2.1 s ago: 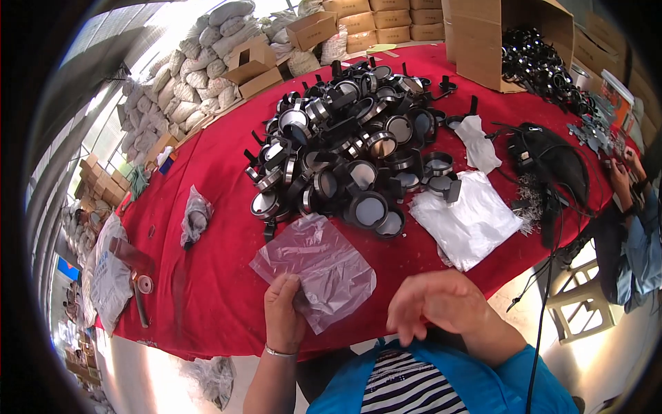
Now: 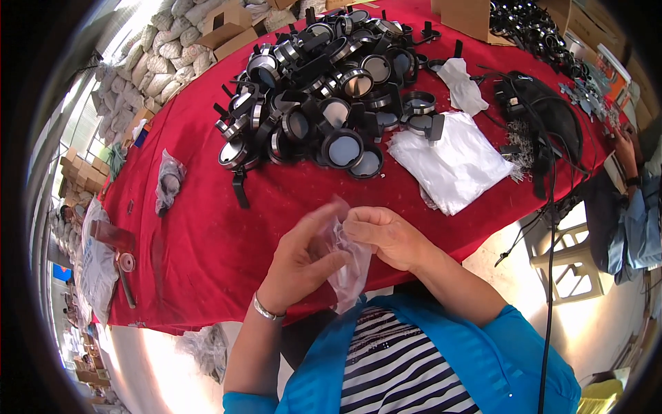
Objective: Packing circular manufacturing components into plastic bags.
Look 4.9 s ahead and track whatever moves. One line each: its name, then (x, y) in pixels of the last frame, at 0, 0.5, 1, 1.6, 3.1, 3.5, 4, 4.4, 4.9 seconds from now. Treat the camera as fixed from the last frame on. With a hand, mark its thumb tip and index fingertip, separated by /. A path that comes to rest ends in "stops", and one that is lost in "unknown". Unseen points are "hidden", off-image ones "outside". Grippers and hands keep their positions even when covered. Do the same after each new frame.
clear plastic bag: (346, 259) (329, 231) (339, 219) (368, 204) (350, 219) (346, 218) (331, 207) (311, 226) (308, 222)
round black and silver component with bracket: (342, 149) (342, 149) (342, 149) (346, 144) (260, 222) (261, 222) (242, 220) (315, 228) (318, 224)
left hand: (337, 245)/(331, 223) (295, 214)/(281, 208) (316, 233)/(311, 241) (330, 168)/(332, 159) (264, 220)/(266, 228) (271, 237)/(258, 226) (247, 240)/(252, 232) (300, 249)/(311, 211) (312, 238)/(311, 216)
right hand: (351, 220)/(349, 232) (349, 224)/(350, 232) (377, 206)/(375, 213) (384, 226)/(384, 223) (387, 219)/(390, 221) (383, 218)/(386, 220) (372, 209)/(370, 216) (346, 231)/(340, 232) (363, 204)/(361, 209)

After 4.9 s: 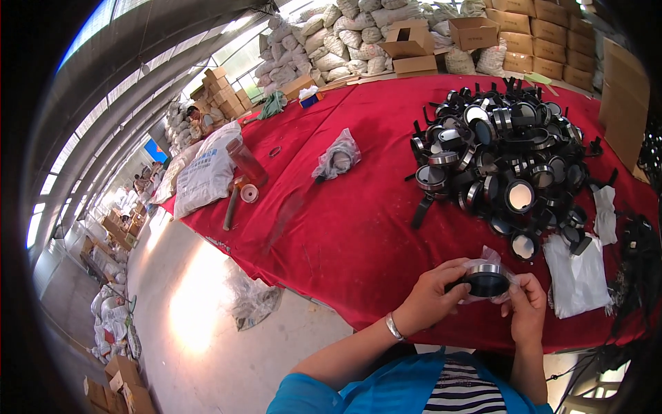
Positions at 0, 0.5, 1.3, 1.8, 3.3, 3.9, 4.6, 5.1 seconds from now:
clear plastic bag: (488, 277) (485, 283) (472, 282) (435, 259) (340, 158) stops
round black and silver component with bracket: (486, 282) (483, 281) (497, 281) (438, 259) (341, 164) stops
round black and silver component with bracket: (430, 177) (430, 177) (430, 177) (430, 177) (423, 175) (482, 256) (485, 242) (485, 242)
clear plastic bag: hidden hidden hidden hidden hidden hidden (563, 284) (497, 282)
left hand: (468, 288)/(474, 271) (465, 293)/(468, 271) (430, 267)/(436, 261) (419, 257)/(422, 244) (419, 183)/(409, 166) (466, 262)/(472, 246) (475, 281)/(479, 259) (476, 283)/(482, 279)
right hand: (516, 282)/(512, 285) (474, 313)/(474, 311) (496, 286)/(499, 275) (491, 298)/(500, 280) (486, 292)/(487, 286) (562, 295)/(572, 283) (547, 296)/(551, 300) (540, 282)/(540, 270)

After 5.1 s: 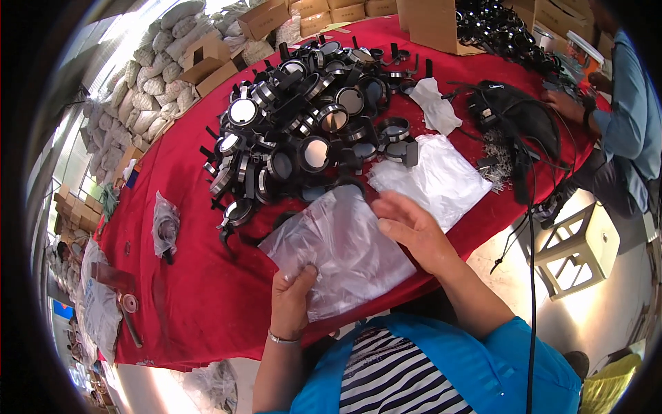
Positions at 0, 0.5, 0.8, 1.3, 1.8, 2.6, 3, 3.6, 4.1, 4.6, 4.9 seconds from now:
round black and silver component with bracket: (280, 232) (280, 232) (280, 232) (280, 232) (280, 232) (276, 222) (282, 258) (244, 245) (319, 288) (309, 260) (303, 252)
clear plastic bag: (333, 252) (340, 255) (307, 253) (305, 261) (344, 283) (324, 267) (334, 254) (329, 253) (312, 257) (305, 263) (307, 260)
clear plastic bag: (350, 259) (359, 278) (357, 273) (365, 287) (360, 308) (370, 303) (368, 284) (358, 284) (350, 307) (352, 324) (354, 333)
left hand: (315, 265)/(319, 258) (337, 267)/(325, 240) (294, 266)/(294, 267) (290, 279)/(286, 276) (351, 290)/(341, 283) (278, 249)/(279, 239) (279, 261)/(273, 246) (249, 269)/(250, 257) (306, 308)/(311, 281) (307, 281)/(297, 265) (302, 275)/(296, 263)
right hand: (380, 223)/(375, 209) (339, 253)/(335, 250) (361, 237)/(354, 216) (346, 268)/(339, 247) (344, 278)/(347, 278) (373, 266)/(361, 248) (374, 236)/(377, 239) (370, 235)/(368, 240) (347, 247)/(342, 249) (317, 318)/(310, 314) (352, 311)/(348, 310)

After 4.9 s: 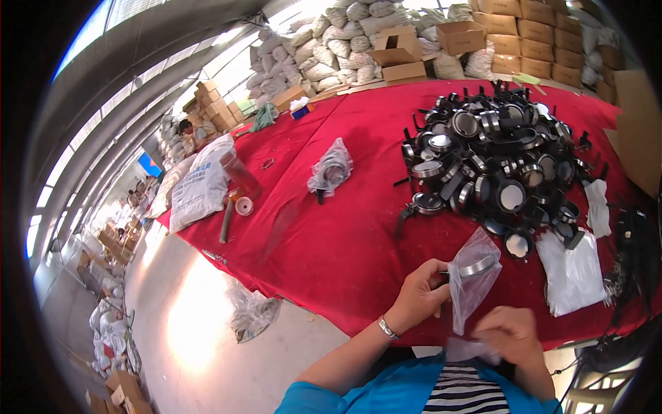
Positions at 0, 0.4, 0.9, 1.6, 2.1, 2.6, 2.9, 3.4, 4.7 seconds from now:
round black and silver component with bracket: (478, 266) (498, 295) (489, 295) (453, 273) (335, 182) (322, 180) (329, 176) stops
clear plastic bag: (473, 274) (492, 297) (470, 295) (453, 269) (336, 179) (323, 177) (329, 172) stops
clear plastic bag: (471, 350) (504, 322) (498, 316) (481, 300) (487, 311) (484, 310) (494, 310) (487, 308) (491, 293)
left hand: (453, 284)/(452, 271) (471, 303)/(474, 291) (423, 272)/(426, 275) (430, 293)/(431, 275) (317, 195)/(319, 185) (307, 192)/(307, 184) (434, 238)/(432, 213) (472, 286)/(478, 285) (484, 294)/(478, 297)
right hand: (482, 332)/(480, 329) (498, 301)/(500, 281) (498, 291)/(502, 280) (495, 282)/(500, 273) (498, 295)/(499, 291) (500, 294)/(500, 293) (518, 289)/(514, 287) (519, 268)/(516, 261) (511, 291)/(508, 293)

